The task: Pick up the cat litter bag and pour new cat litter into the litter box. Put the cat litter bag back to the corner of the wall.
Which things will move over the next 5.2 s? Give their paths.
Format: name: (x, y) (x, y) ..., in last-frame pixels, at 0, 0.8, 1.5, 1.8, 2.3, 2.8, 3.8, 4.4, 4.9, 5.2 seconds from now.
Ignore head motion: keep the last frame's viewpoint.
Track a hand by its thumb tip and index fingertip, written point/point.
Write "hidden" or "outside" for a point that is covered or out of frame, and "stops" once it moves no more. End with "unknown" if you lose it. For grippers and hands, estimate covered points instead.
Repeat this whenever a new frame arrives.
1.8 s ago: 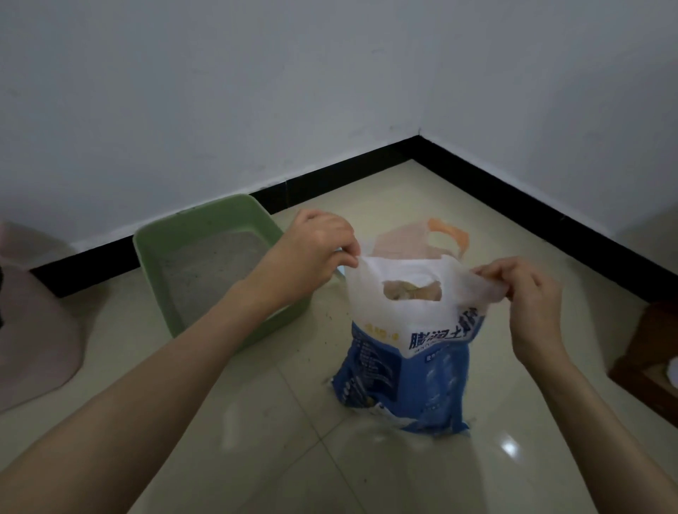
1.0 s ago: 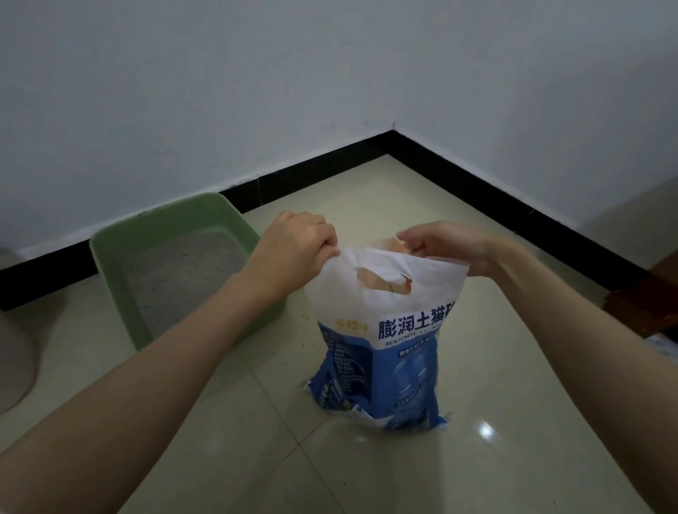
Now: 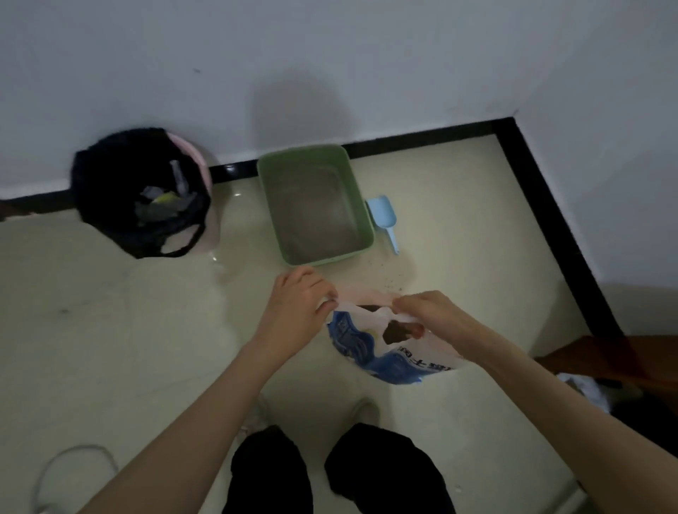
blue and white cat litter bag: (390, 341) outside hidden hidden hidden hidden outside outside outside hidden

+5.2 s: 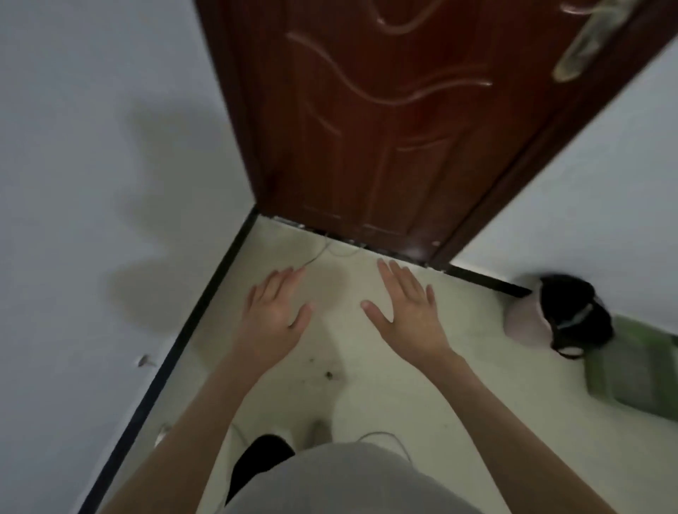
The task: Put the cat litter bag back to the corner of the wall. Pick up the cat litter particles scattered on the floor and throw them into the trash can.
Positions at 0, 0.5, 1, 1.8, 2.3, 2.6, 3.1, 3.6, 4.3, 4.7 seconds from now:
left hand: (309, 304)/(300, 270) (557, 244)/(563, 219) outside outside outside outside (627, 445)/(625, 433) (637, 443)/(633, 440) (638, 444)/(635, 440) (640, 441)/(642, 442)
right hand: (364, 299)/(381, 256) (620, 278)/(663, 261) outside outside outside outside (672, 482)/(673, 481) (677, 484)/(674, 482) (669, 471)/(665, 473) (668, 472)/(669, 470)

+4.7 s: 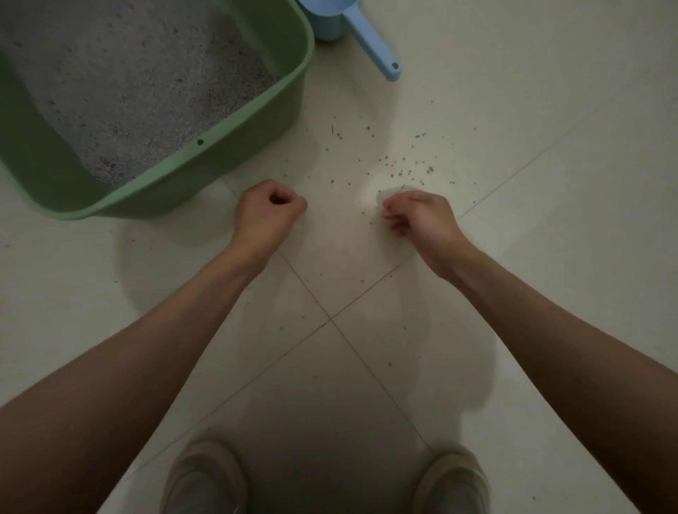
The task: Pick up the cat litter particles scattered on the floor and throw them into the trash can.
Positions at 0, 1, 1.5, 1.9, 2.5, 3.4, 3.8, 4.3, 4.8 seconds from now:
loose gray cat litter particles: (405, 170) (405, 170) (405, 170) (405, 170) (405, 170) (405, 170) (405, 170) (463, 169) (456, 167)
left hand: (300, 200)/(298, 202) (293, 192)/(287, 193) (284, 188)/(287, 187) (272, 180)/(279, 184) (290, 172)/(283, 171) (313, 171)/(297, 169) (308, 166)/(304, 170) (335, 166)/(337, 156) (348, 184)/(328, 174)
right hand: (389, 207)/(382, 207) (356, 208)/(360, 205) (361, 207)/(366, 201) (360, 197)/(359, 202) (332, 177)/(338, 171) (439, 152)/(429, 159) (430, 171)/(425, 168) (457, 144)/(461, 141) (423, 180)/(428, 182)

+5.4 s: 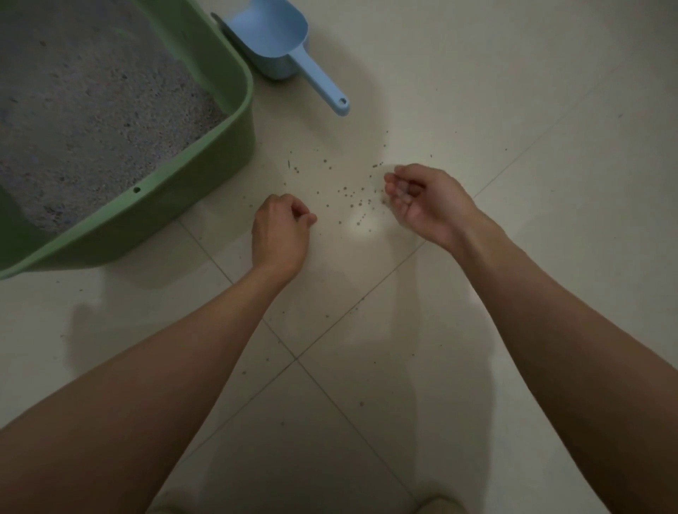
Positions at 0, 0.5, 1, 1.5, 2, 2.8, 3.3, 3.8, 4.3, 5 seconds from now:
loose gray cat litter particles: (405, 194) (401, 203) (397, 211) hidden hidden hidden hidden hidden hidden hidden
left hand: (309, 209)/(303, 209) (303, 196)/(304, 193) (344, 219)/(336, 218) (317, 200)/(316, 197) (330, 202)/(326, 205) (319, 183)/(314, 186) (330, 159)/(318, 153) (328, 150)/(324, 157) (303, 168)/(317, 160) (332, 200)/(320, 195)
right hand: (392, 175)/(393, 176) (354, 220)/(358, 221) (381, 199)/(378, 196) (361, 196)/(359, 200) (353, 200)/(351, 199) (385, 163)/(375, 170) (372, 160)/(377, 171) (386, 153)/(389, 167) (449, 145)/(444, 146) (435, 156)/(434, 170)

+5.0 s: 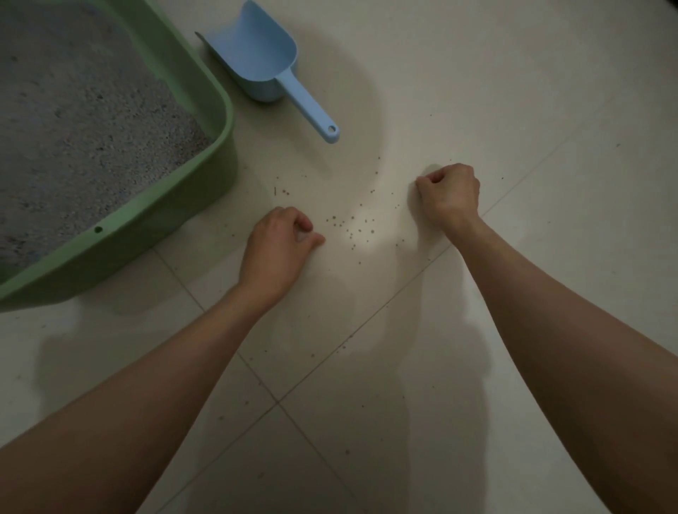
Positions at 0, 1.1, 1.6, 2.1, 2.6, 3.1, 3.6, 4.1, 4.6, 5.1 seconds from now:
left hand: (320, 229)/(308, 223) (284, 224)/(273, 218) (270, 226)/(281, 221) (305, 210)/(301, 211) (288, 195)/(285, 197) (284, 189)/(277, 188) (289, 186)/(281, 181) (291, 178)/(289, 184) (293, 201)/(295, 204) (289, 209)/(296, 208)
right hand: (429, 185)/(428, 198) (323, 214)/(325, 214) (320, 205)/(323, 212) (365, 209)/(370, 209) (392, 202)/(382, 207) (372, 225)/(371, 227) (377, 203)/(400, 211) (379, 217)/(372, 223) (346, 217)/(349, 217) (351, 207)/(349, 217)

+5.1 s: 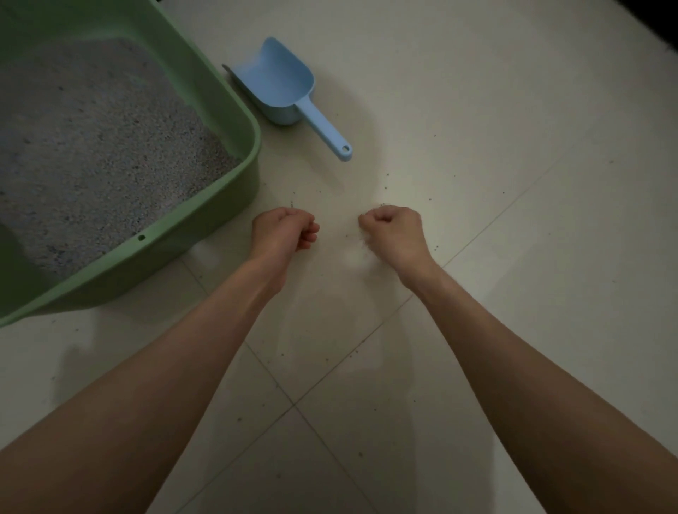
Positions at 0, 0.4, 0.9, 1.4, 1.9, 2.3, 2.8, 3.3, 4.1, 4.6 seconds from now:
loose gray cat litter particles: hidden (407, 240) (408, 255) (409, 269) (413, 263) (408, 262) (401, 259) (394, 256) outside hidden
left hand: (305, 221)/(312, 220) (346, 230)/(339, 225) (344, 225)/(344, 228) (366, 238)/(354, 231) (364, 237)/(354, 230) (360, 229)/(354, 231) (320, 220)/(324, 231) (321, 242)/(317, 238) unknown
right hand: (362, 220)/(361, 228) (406, 234)/(409, 230) (381, 262)/(385, 262) (389, 251)/(399, 255) (396, 247)/(393, 252) (376, 256)/(371, 253) (366, 246)/(364, 248) (366, 225)/(385, 232) outside unknown

